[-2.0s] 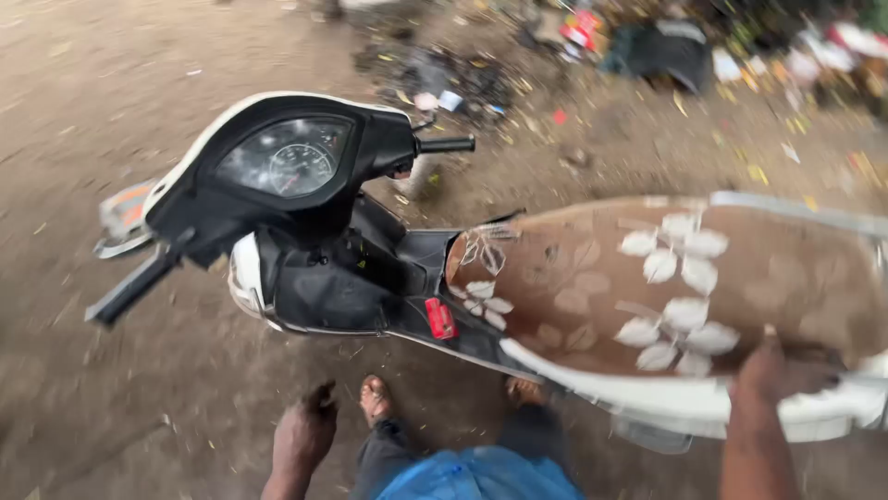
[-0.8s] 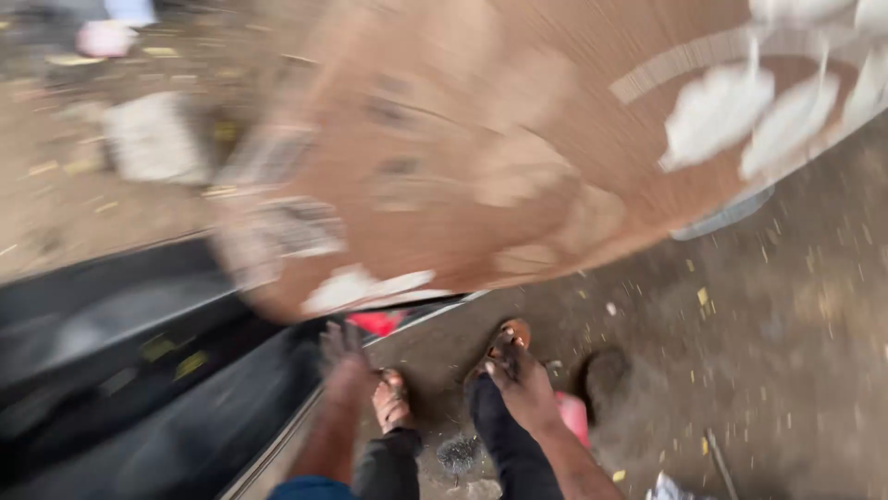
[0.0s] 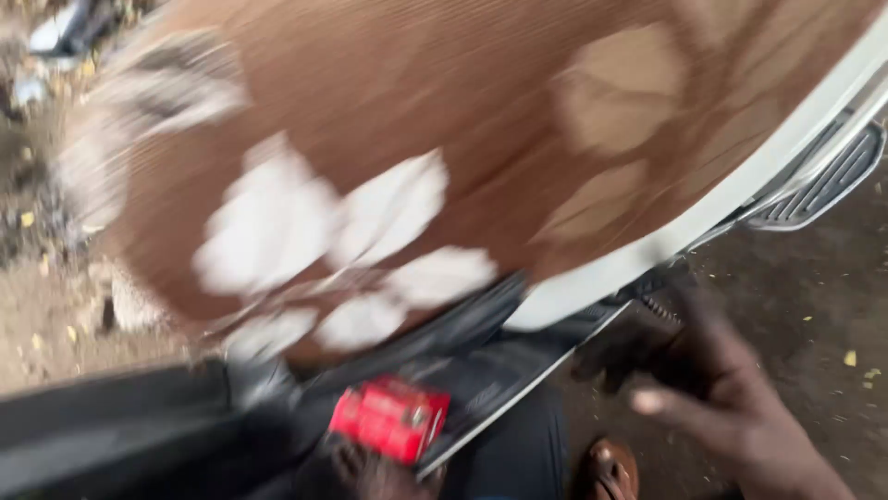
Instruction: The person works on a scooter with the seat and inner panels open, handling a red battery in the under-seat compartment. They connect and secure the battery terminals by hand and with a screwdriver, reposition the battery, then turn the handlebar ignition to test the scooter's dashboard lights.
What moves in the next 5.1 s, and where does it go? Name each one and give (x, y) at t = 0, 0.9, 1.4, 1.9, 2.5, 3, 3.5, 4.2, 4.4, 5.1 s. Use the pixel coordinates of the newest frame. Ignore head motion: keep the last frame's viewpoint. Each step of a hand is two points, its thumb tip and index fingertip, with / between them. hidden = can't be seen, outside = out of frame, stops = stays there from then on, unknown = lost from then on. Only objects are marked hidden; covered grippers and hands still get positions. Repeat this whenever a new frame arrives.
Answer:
red battery: (390, 418) (390, 418) (390, 418) (390, 418) (390, 418) (390, 418) (390, 418) (408, 392) (424, 402) (626, 379)
black curved plastic panel: (271, 382) (236, 384) (243, 382) (233, 386) (238, 378) (218, 387) (218, 379) (226, 376) (234, 370) (260, 339)
right hand: (624, 389)/(624, 285) (396, 456)/(399, 404) (401, 484)/(397, 433) (421, 437)/(428, 413) (447, 410)/(467, 401) (459, 374)/(461, 364) (478, 375)/(492, 348) (409, 425)/(370, 392) (402, 414)/(374, 411) (613, 447)/(647, 352)

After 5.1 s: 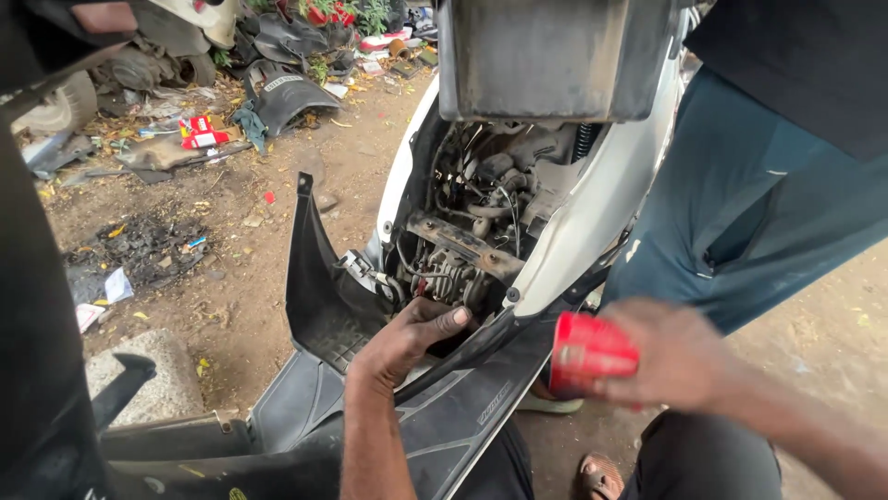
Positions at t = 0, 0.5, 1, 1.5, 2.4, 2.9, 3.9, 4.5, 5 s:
red battery: (592, 356) (473, 228) (445, 209) (452, 212) (456, 219) stops
black curved plastic panel: (341, 340) (338, 354) (332, 355) (333, 352) (354, 358) (395, 340) (371, 335) stops
battery cable with red terminal cap: (422, 285) (422, 285) (422, 285) (422, 285) (422, 285) (395, 218) (473, 300) (481, 309) (474, 339)
left hand: (465, 315)/(457, 317) (462, 343)/(456, 339) (462, 349)/(450, 343) (457, 350)/(446, 347) (432, 369)/(430, 358) (406, 228)/(403, 221) (462, 280)/(465, 253) (439, 266)/(443, 256) (437, 301)/(437, 300)
right hand: (594, 393)/(600, 326) (471, 232)/(481, 185) (444, 210)/(454, 163) (450, 224)/(468, 160) (448, 408)/(452, 368) (500, 295)/(468, 299) (482, 300)/(468, 289) (487, 311)/(488, 295) (469, 344)/(469, 320)

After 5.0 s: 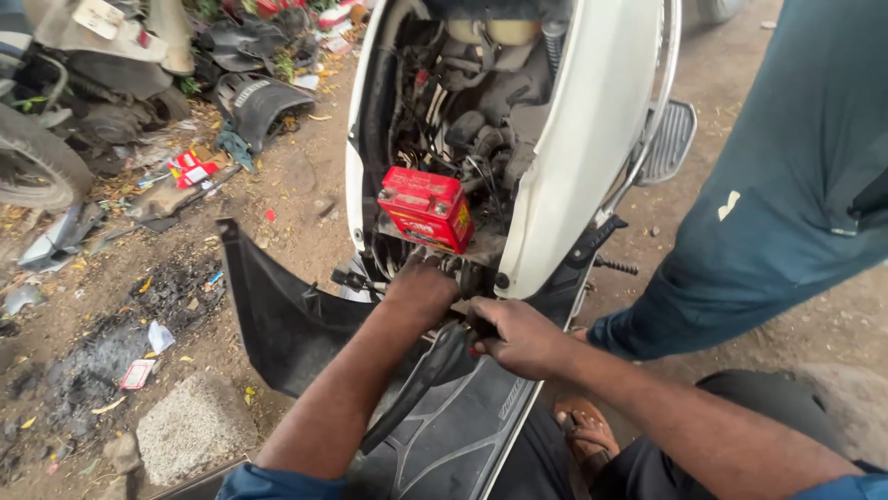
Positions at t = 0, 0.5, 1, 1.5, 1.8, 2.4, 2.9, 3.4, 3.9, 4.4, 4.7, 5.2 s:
battery cable with red terminal cap: (479, 344) (475, 306) (471, 267) (453, 255) (465, 260) (468, 257) (472, 254) (466, 248) hidden hidden hidden hidden
left hand: (442, 299)/(443, 296) (399, 244)/(407, 233) (386, 217)/(385, 217) (436, 241)/(425, 231) (446, 232)/(436, 230) (443, 230)/(432, 231) (448, 225)/(438, 231) (449, 231)/(439, 234) (448, 226)/(436, 226) stops
right hand: (476, 350)/(471, 323) (485, 305)/(483, 288) (479, 254)/(484, 240) (475, 246)/(469, 236) (474, 253)/(474, 244) (474, 253)/(473, 243) (472, 251)/(471, 243) (468, 244)/(468, 235) (467, 247)/(467, 235) (466, 237)/(469, 227) stops

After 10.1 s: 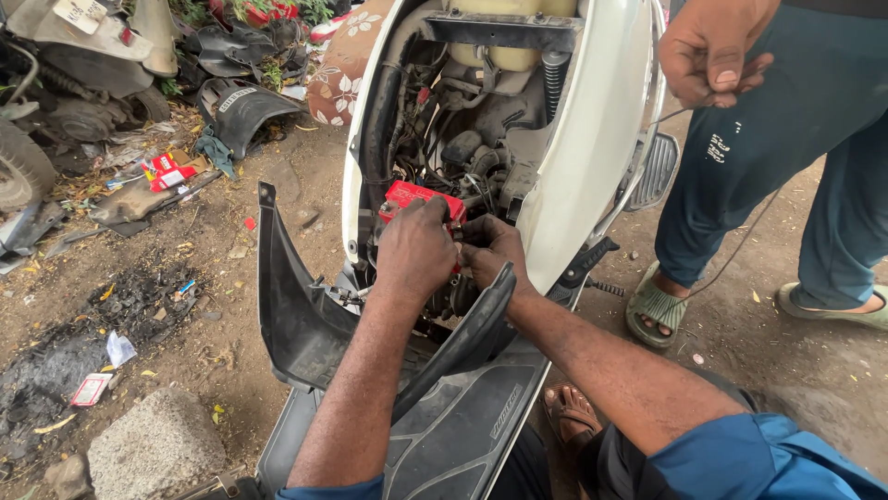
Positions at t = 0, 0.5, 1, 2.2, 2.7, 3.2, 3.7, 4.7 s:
battery cable with red terminal cap: (457, 261) (456, 262) (448, 255) (449, 255) (448, 255) (441, 252) (434, 255) (429, 252)
left hand: (439, 232)/(439, 219) (443, 237)/(438, 223) (430, 237)/(439, 219) (440, 238)/(439, 233) (445, 243)/(442, 241) (438, 234)/(435, 236) (429, 232)/(426, 227) (424, 231)/(417, 228)
right hand: (455, 244)/(460, 235) (454, 246)/(459, 237) (453, 252)/(458, 243) (452, 248)/(457, 243) (446, 250)/(452, 244) (447, 255)/(444, 243) (463, 216)/(452, 209) (450, 258)/(446, 252)

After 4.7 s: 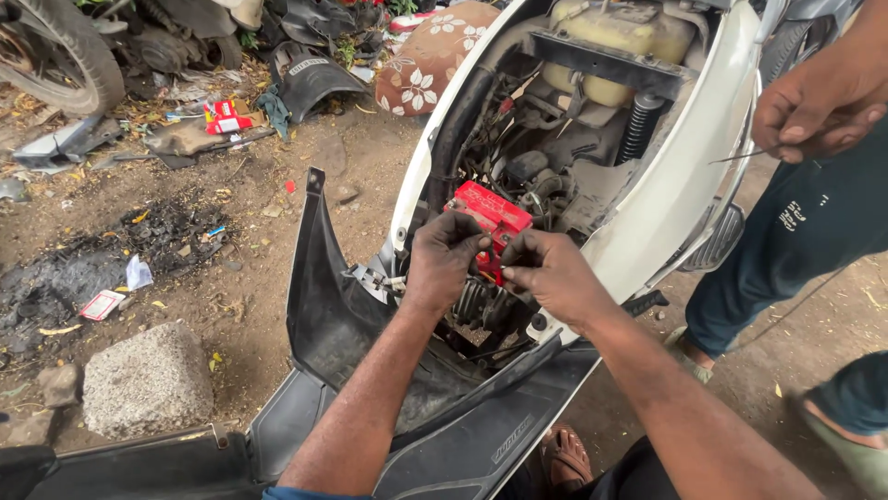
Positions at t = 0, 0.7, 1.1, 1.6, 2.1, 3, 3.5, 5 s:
battery cable with red terminal cap: (486, 261) (486, 269) (489, 267) (504, 263) (506, 268) (507, 264) (506, 267) (496, 260)
left hand: (486, 239)/(479, 235) (490, 248)/(487, 251) (491, 253)/(488, 248) (501, 249)/(503, 241) (502, 249)/(504, 237) (500, 251)/(500, 241) (501, 248)/(501, 238) (501, 247)/(508, 228)
right hand: (506, 273)/(504, 266) (495, 283)/(497, 268) (513, 266)/(509, 255) (519, 242)/(517, 237) (518, 246)/(510, 240) (522, 248)/(508, 242) (520, 249)/(509, 243) (502, 261)/(515, 260)

